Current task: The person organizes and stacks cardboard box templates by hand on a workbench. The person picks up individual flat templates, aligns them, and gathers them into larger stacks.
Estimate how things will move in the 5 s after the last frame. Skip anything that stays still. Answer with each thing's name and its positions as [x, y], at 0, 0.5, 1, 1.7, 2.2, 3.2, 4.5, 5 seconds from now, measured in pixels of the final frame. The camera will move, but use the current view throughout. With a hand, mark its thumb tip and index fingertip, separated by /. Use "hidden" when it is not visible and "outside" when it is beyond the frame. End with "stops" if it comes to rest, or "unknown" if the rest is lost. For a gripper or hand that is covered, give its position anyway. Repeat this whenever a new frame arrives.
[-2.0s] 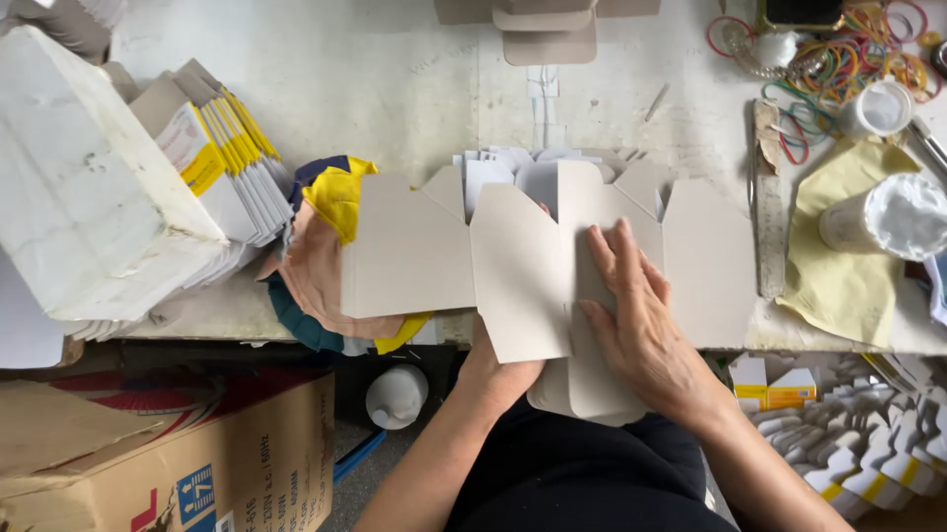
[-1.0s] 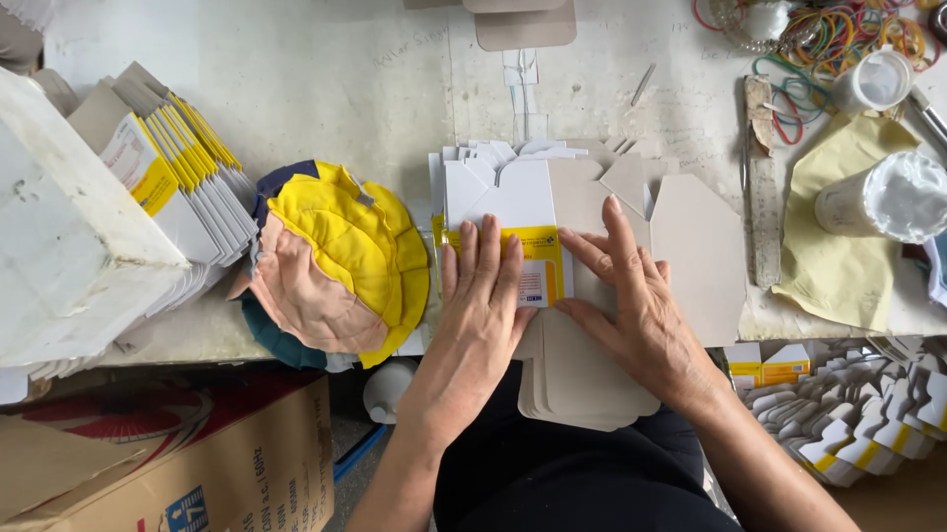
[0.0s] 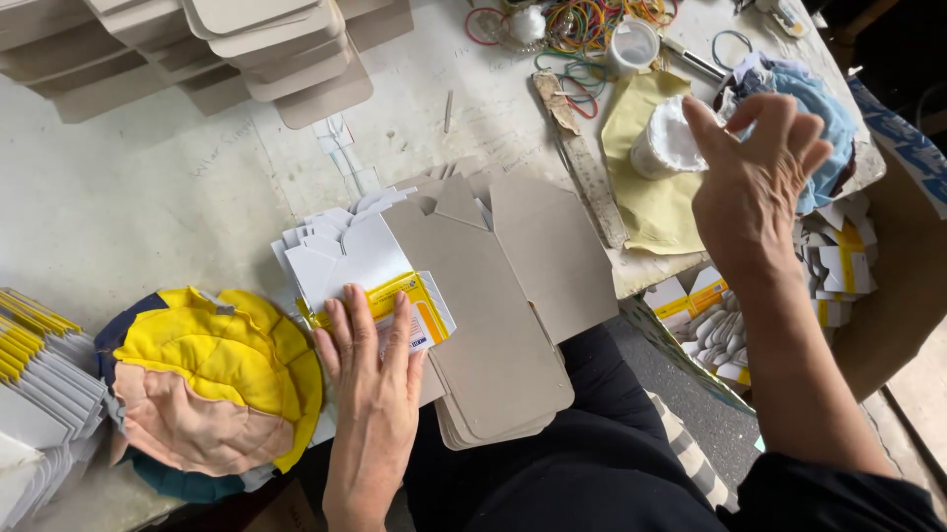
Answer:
white and yellow cardboard box template: [459, 296] [459, 297] [439, 297] [422, 294] [417, 293] [423, 293] [438, 305] [416, 311]
left hand: [422, 352]/[398, 292] [423, 349]/[400, 286] [420, 348]/[376, 293] [418, 348]/[369, 294] [423, 354]/[370, 297] [427, 355]/[370, 295] [428, 356]/[375, 303] [423, 357]/[368, 300]
right hand: [729, 151]/[687, 116] [724, 169]/[677, 137] [452, 284]/[418, 268] [445, 271]/[410, 264] [465, 280]/[423, 273] [491, 312]/[436, 308] [613, 254]/[673, 153] [462, 300]/[458, 218]

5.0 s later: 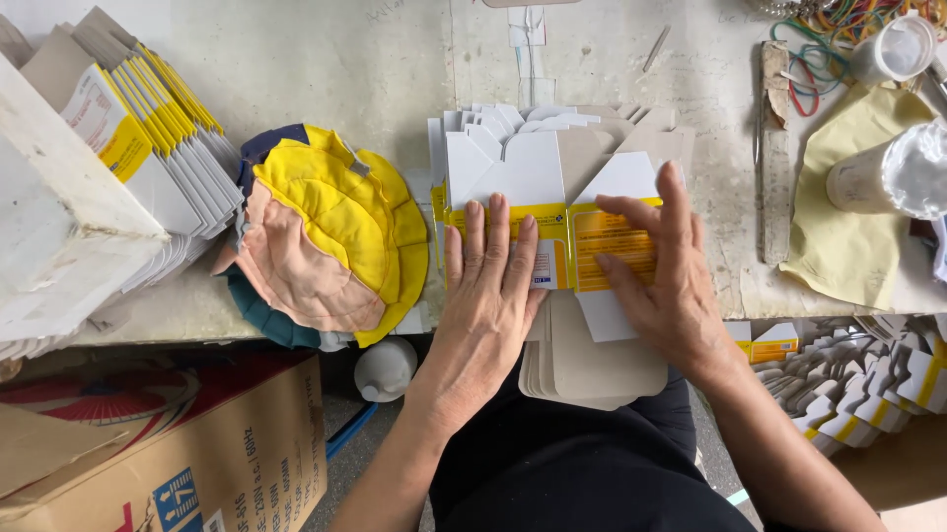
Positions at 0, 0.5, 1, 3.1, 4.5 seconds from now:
yellow and peach cloth pad: [326, 235] [326, 235] [395, 222] [340, 253] [340, 253]
left hand: [543, 295]/[522, 216] [551, 299]/[529, 219] [414, 227]/[414, 171] [576, 278]/[575, 224] [546, 284]/[523, 212]
right hand: [607, 256]/[672, 166] [594, 262]/[614, 195] [586, 258]/[600, 182] unknown

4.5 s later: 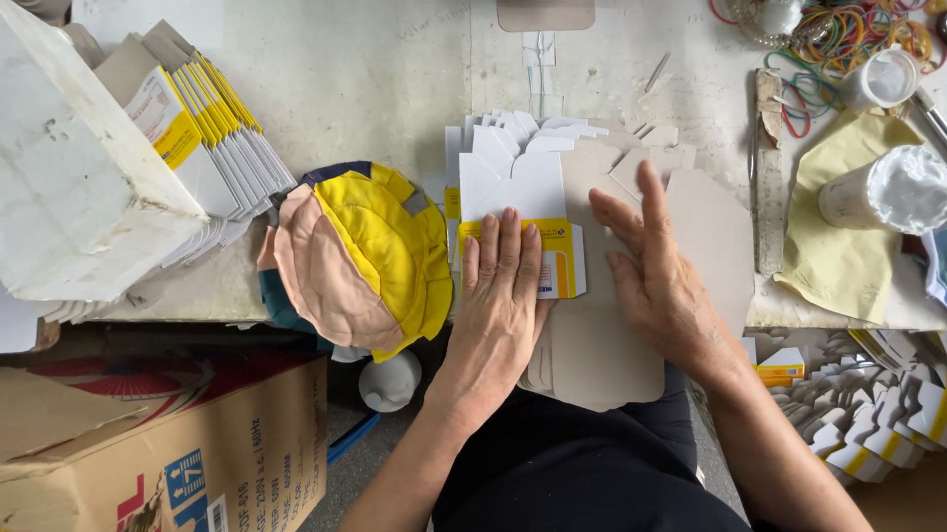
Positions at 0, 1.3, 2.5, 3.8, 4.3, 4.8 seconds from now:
white and yellow cardboard box template: [584, 259] [584, 259] [576, 259] [573, 255] [566, 253] [566, 253]
left hand: [547, 296]/[526, 227] [551, 295]/[527, 227] [557, 302]/[536, 228] [574, 295]/[575, 238] [577, 301]/[575, 240] [568, 298]/[575, 243]
right hand: [617, 255]/[651, 167] [631, 317]/[579, 286] [606, 264]/[659, 183] [614, 250]/[601, 195] unknown

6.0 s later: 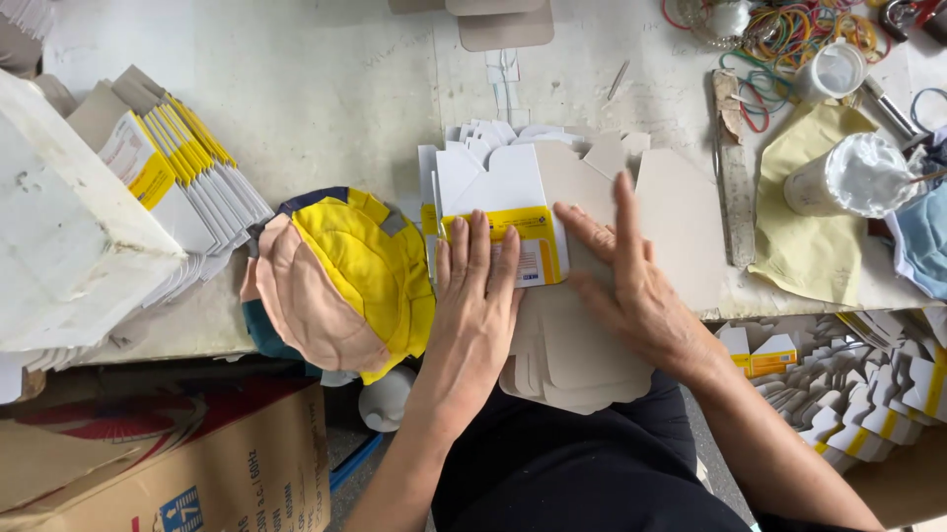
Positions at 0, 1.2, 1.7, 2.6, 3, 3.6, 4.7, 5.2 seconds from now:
white and yellow cardboard box template: [570, 251] [590, 255] [580, 256] [569, 256] [572, 255] [576, 255] [550, 253] [547, 260]
left hand: [510, 286]/[503, 224] [538, 299]/[542, 245] [528, 295]/[522, 240] [530, 301]/[515, 245] [528, 300]/[514, 243] [527, 300]/[512, 245] [523, 295]/[556, 255] [524, 304]/[550, 259]
right hand: [574, 282]/[630, 176] [927, 223]/[895, 173] [625, 261]/[610, 214] [593, 241]/[562, 220] [616, 292]/[575, 279] [775, 253]/[870, 136] [580, 250]/[583, 179] unknown

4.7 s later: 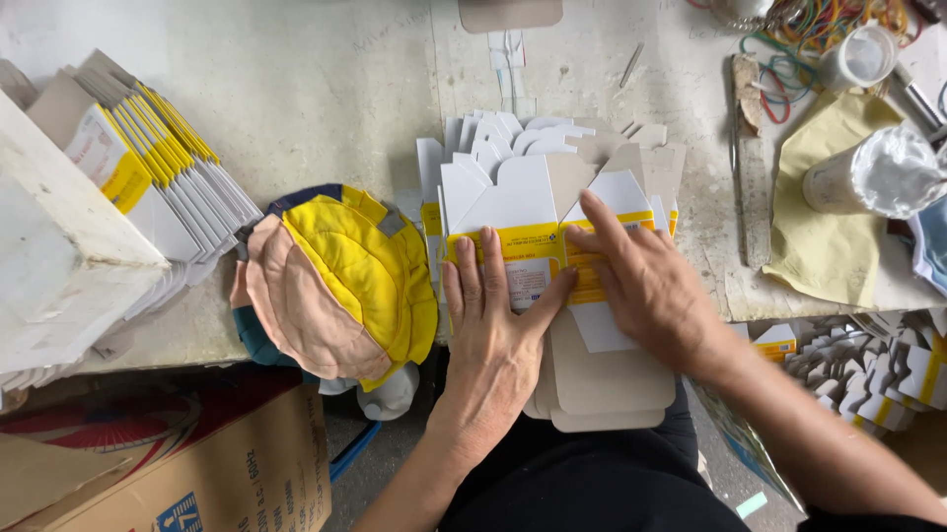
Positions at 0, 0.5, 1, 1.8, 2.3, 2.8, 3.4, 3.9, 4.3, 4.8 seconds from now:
white and yellow cardboard box template: hidden hidden hidden [557, 268] [627, 43] hidden hidden hidden hidden hidden
left hand: [534, 306]/[572, 267] [536, 318]/[566, 273] [523, 307]/[565, 271] [520, 322]/[523, 312] [519, 310]/[563, 268] [531, 313]/[571, 268] [547, 311]/[540, 254] [551, 315]/[573, 268] [563, 324]/[568, 271] [539, 341]/[537, 331]

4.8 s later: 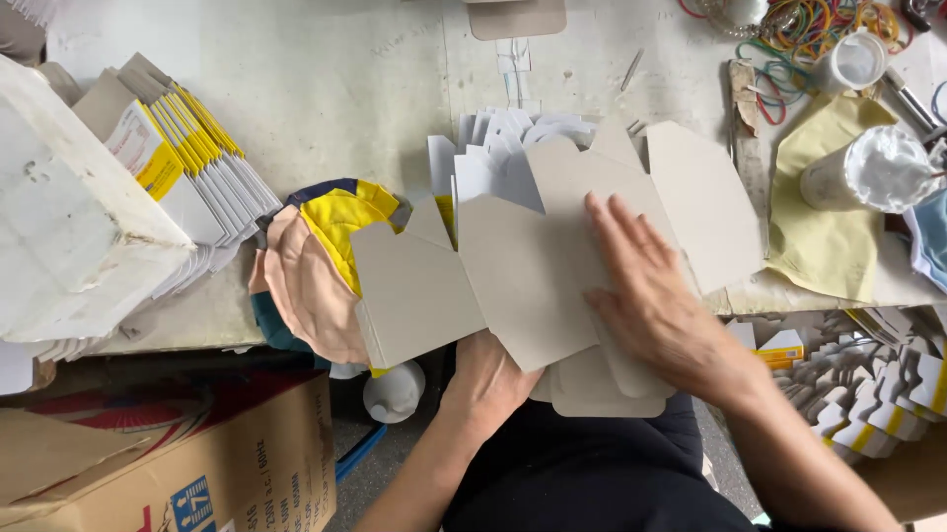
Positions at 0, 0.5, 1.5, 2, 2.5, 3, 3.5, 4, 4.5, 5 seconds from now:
white and yellow cardboard box template: [562, 263] [562, 269] [580, 264] [578, 261] [577, 261] [579, 260] [580, 260] [582, 259] [578, 260] [566, 264]
left hand: [542, 332]/[540, 323] [523, 328]/[516, 320] [539, 304]/[524, 231] [540, 301]/[526, 232] [540, 301]/[523, 231] [544, 302]/[524, 231] stops
right hand: [593, 302]/[596, 209] [569, 313]/[590, 236] [566, 308]/[612, 198] [564, 305]/[609, 194] [604, 266]/[593, 218] [614, 291]/[581, 266] [629, 288]/[576, 266] [638, 315]/[594, 297] [724, 275]/[814, 157] [587, 274]/[603, 204]

